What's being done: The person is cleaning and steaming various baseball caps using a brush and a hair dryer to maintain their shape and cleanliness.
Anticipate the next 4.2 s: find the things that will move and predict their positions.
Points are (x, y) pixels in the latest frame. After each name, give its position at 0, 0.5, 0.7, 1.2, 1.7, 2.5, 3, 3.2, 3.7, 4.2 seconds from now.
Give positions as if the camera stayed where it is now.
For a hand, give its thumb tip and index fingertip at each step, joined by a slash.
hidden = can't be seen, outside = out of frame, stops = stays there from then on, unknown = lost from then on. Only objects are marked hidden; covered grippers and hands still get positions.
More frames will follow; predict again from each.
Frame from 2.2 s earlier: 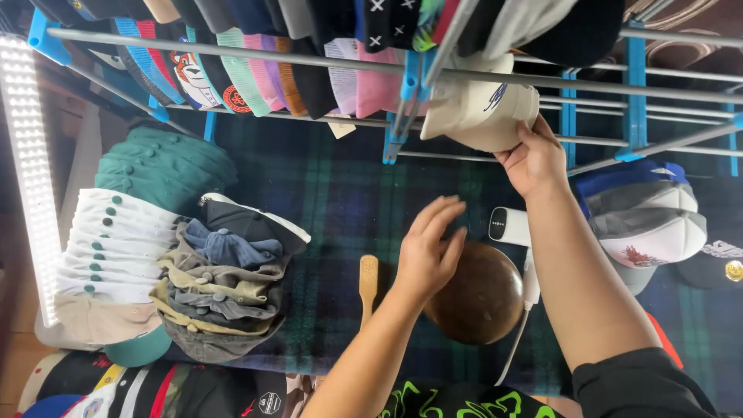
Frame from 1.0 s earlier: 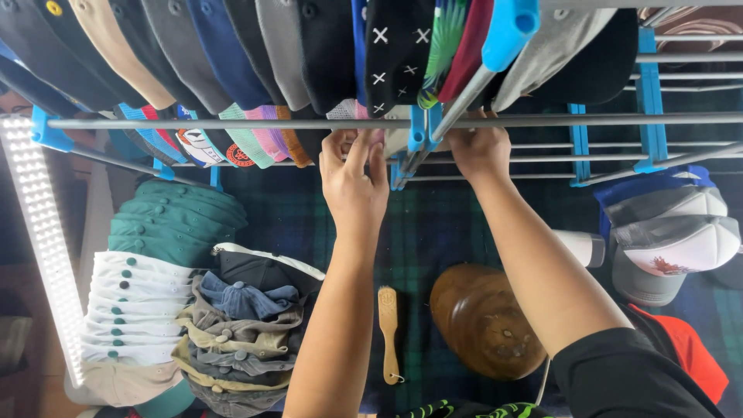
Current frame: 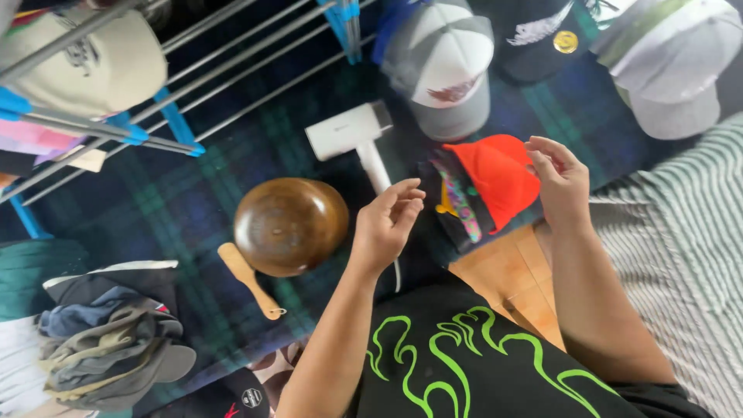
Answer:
red baseball cap: (497, 176) (486, 177) (507, 179) (465, 182) (375, 259) (310, 225) (307, 219) (310, 230) (310, 234) (297, 238)
left hand: (417, 202)/(418, 183) (501, 197)/(467, 184) (496, 184)/(486, 173) (405, 195)/(408, 175) (361, 206)/(371, 194) (219, 232)/(218, 224) (230, 199)/(238, 188) (244, 191)/(256, 180) (248, 189)/(260, 180) (220, 226)/(226, 207)
right hand: (534, 152)/(533, 137) (517, 169)/(529, 164) (554, 166)/(552, 158) (517, 182)/(513, 182) (439, 243)/(433, 240) (369, 224)/(370, 218) (336, 238)/(345, 227) (348, 259)/(356, 250) (353, 269)/(352, 263) (387, 245)/(395, 232)

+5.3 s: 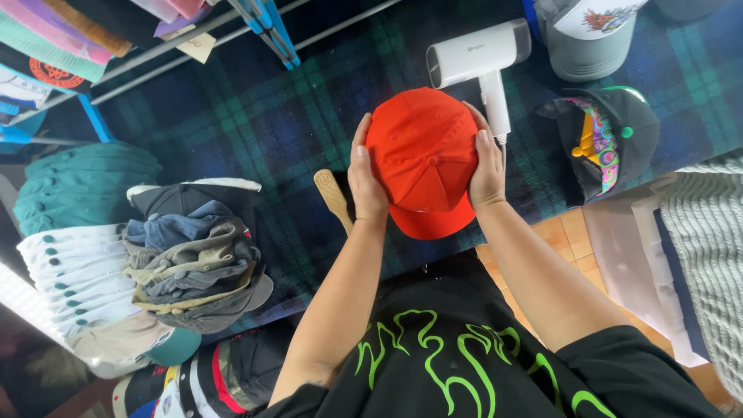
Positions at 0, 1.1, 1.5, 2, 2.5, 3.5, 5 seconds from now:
red baseball cap: (425, 161) (425, 162) (422, 175) (421, 178) (429, 166) stops
left hand: (362, 148)/(370, 117) (411, 110)/(404, 88) (383, 107)/(393, 99) (358, 138)/(371, 117) (411, 216)/(402, 210) (401, 229)/(399, 231) (363, 211)/(347, 205)
right hand: (479, 134)/(463, 105) (433, 116)/(433, 90) (430, 116)/(439, 91) (455, 111)/(445, 96) (465, 181)/(464, 171) (494, 209)/(485, 201) (452, 239)/(437, 226)

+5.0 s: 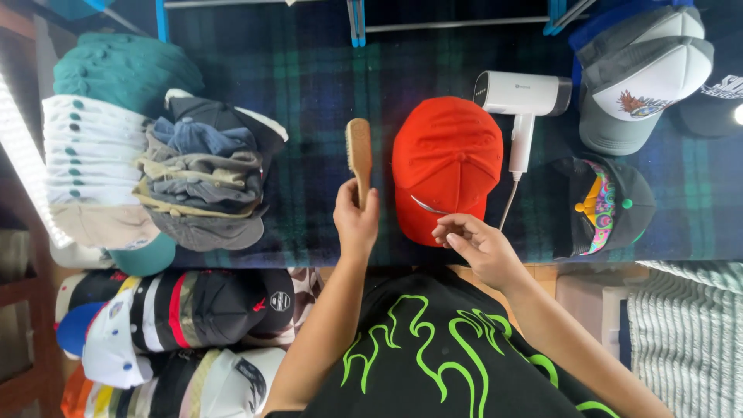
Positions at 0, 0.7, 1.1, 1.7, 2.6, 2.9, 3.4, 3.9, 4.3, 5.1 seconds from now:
red baseball cap: (447, 168) (447, 168) (446, 161) (440, 160) (447, 153) (450, 166) (448, 150) (445, 158) (438, 162) (432, 167)
wooden brush: (361, 168) (586, 185) (490, 191) (472, 153) (376, 116) (380, 83) (385, 104) (520, 84) (506, 121) (496, 79)
left hand: (373, 191)/(361, 181) (439, 197)/(428, 172) (468, 194)/(407, 167) (472, 174)/(394, 173) (456, 212)/(405, 209) (455, 217)/(397, 222) (456, 219)/(398, 220) (454, 221)/(396, 219) (462, 215)/(396, 200) (455, 221)/(395, 199)
right hand: (449, 238)/(439, 222) (572, 196)/(591, 146) (504, 195)/(481, 192) (498, 149)/(475, 155) (413, 94)/(365, 137) (378, 157)/(389, 140) (387, 97)/(372, 100) (541, 86)/(522, 78) (520, 137)/(520, 113) (517, 92)/(507, 68)

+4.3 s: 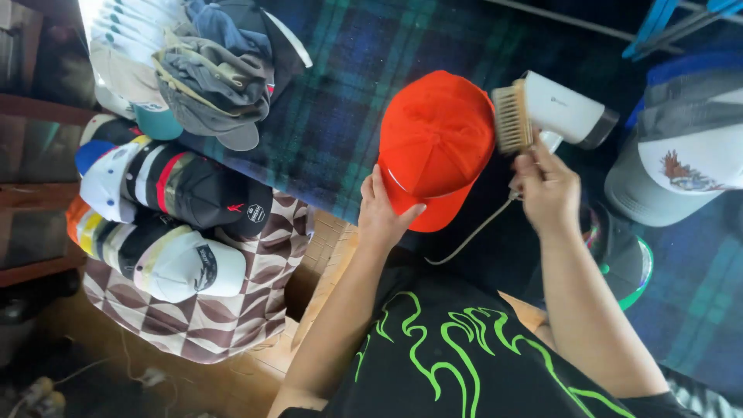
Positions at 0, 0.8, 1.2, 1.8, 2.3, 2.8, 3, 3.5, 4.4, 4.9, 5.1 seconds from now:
wooden brush: (520, 135) (523, 84) (521, 95) (499, 173) (425, 242) (414, 254) (469, 238) (415, 212) (373, 163) (487, 249) (463, 226)
left hand: (427, 207)/(375, 166) (419, 209)/(375, 165) (395, 208)/(373, 162) (379, 205)/(372, 166) (374, 188)/(377, 168) (362, 187)/(373, 176) (357, 177)/(375, 178) (357, 178)/(381, 190) (345, 166)/(383, 178) (344, 167)/(381, 183) (347, 160)/(383, 178)
right hand: (522, 157)/(532, 131) (528, 103)/(530, 73) (525, 115)/(526, 92) (489, 189)/(498, 173) (416, 262)/(432, 249) (400, 271)/(415, 255) (452, 251)/(473, 238) (420, 231)/(415, 225) (363, 190)/(360, 156) (465, 270)/(485, 251) (444, 246)/(459, 227)

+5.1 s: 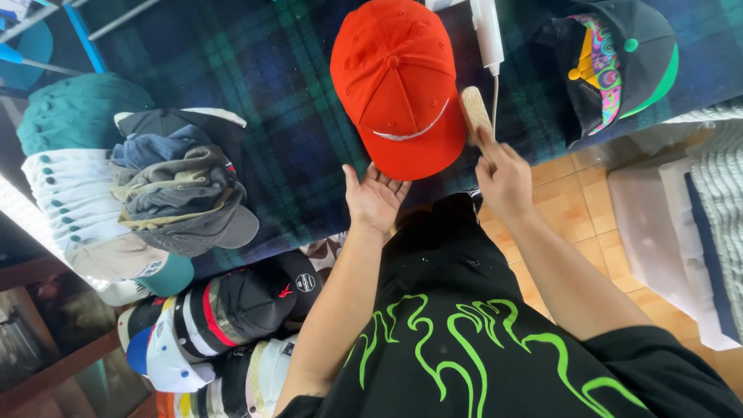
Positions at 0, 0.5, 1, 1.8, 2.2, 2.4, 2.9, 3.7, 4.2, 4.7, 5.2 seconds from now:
wooden brush: (479, 128) (466, 136) (369, 157) (460, 111) (422, 206) (471, 157) (448, 167) (377, 193) (320, 148) (321, 154) (329, 172)
white handheld steamer: (478, 9) (478, 9) (478, 9) (478, 9) (478, 9) (478, 9) (478, 9) (478, 9) (478, 9) outside outside
left hand: (339, 165)/(380, 153) (344, 165)/(385, 156) (338, 180)/(376, 164) (400, 166)/(400, 165) (396, 170)/(396, 181) (393, 171)/(393, 183) (377, 173)/(393, 179) (375, 190)/(373, 176) (331, 144)/(312, 143) (333, 146)/(305, 148) (413, 76)/(373, 61)
right hand: (479, 159)/(477, 131) (471, 170)/(465, 141) (375, 192)/(381, 184) (459, 144)/(476, 107) (440, 226)/(438, 198) (473, 184)/(478, 154) (451, 194)/(452, 166) (393, 227)/(385, 184) (456, 154)/(445, 144) (476, 44)/(501, 6) (513, 18)/outside

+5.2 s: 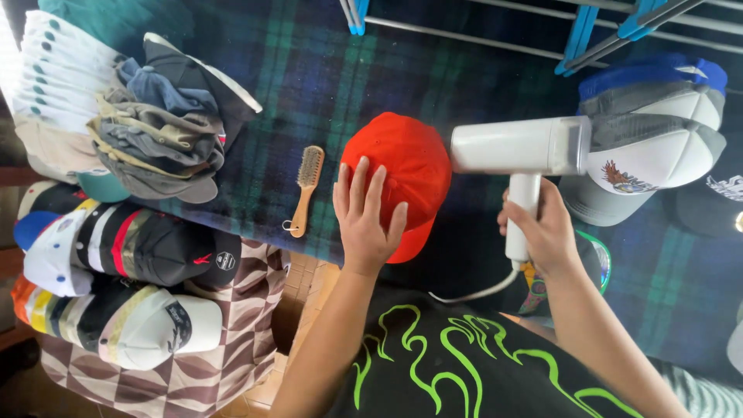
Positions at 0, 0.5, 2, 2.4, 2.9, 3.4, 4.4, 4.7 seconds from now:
red baseball cap: (398, 183) (394, 184) (408, 189) (418, 186) (405, 183) (402, 183) (388, 184) (384, 185)
white handheld steamer: (521, 153) (478, 150) (281, 149) (242, 207) (271, 168) (358, 62) (496, 122) (509, 184)
left hand: (403, 200)/(383, 168) (405, 202)/(379, 167) (392, 238)/(350, 195) (381, 240)/(348, 210) (363, 244)/(339, 217) (362, 246)/(334, 218) (383, 234)/(338, 197) (387, 231)/(338, 198)
right hand: (506, 204)/(523, 181) (472, 212)/(493, 175) (331, 169)/(316, 134) (287, 199)/(291, 199) (271, 160)/(289, 145) (358, 47)/(361, 18) (506, 158)/(521, 137) (519, 219)/(532, 198)

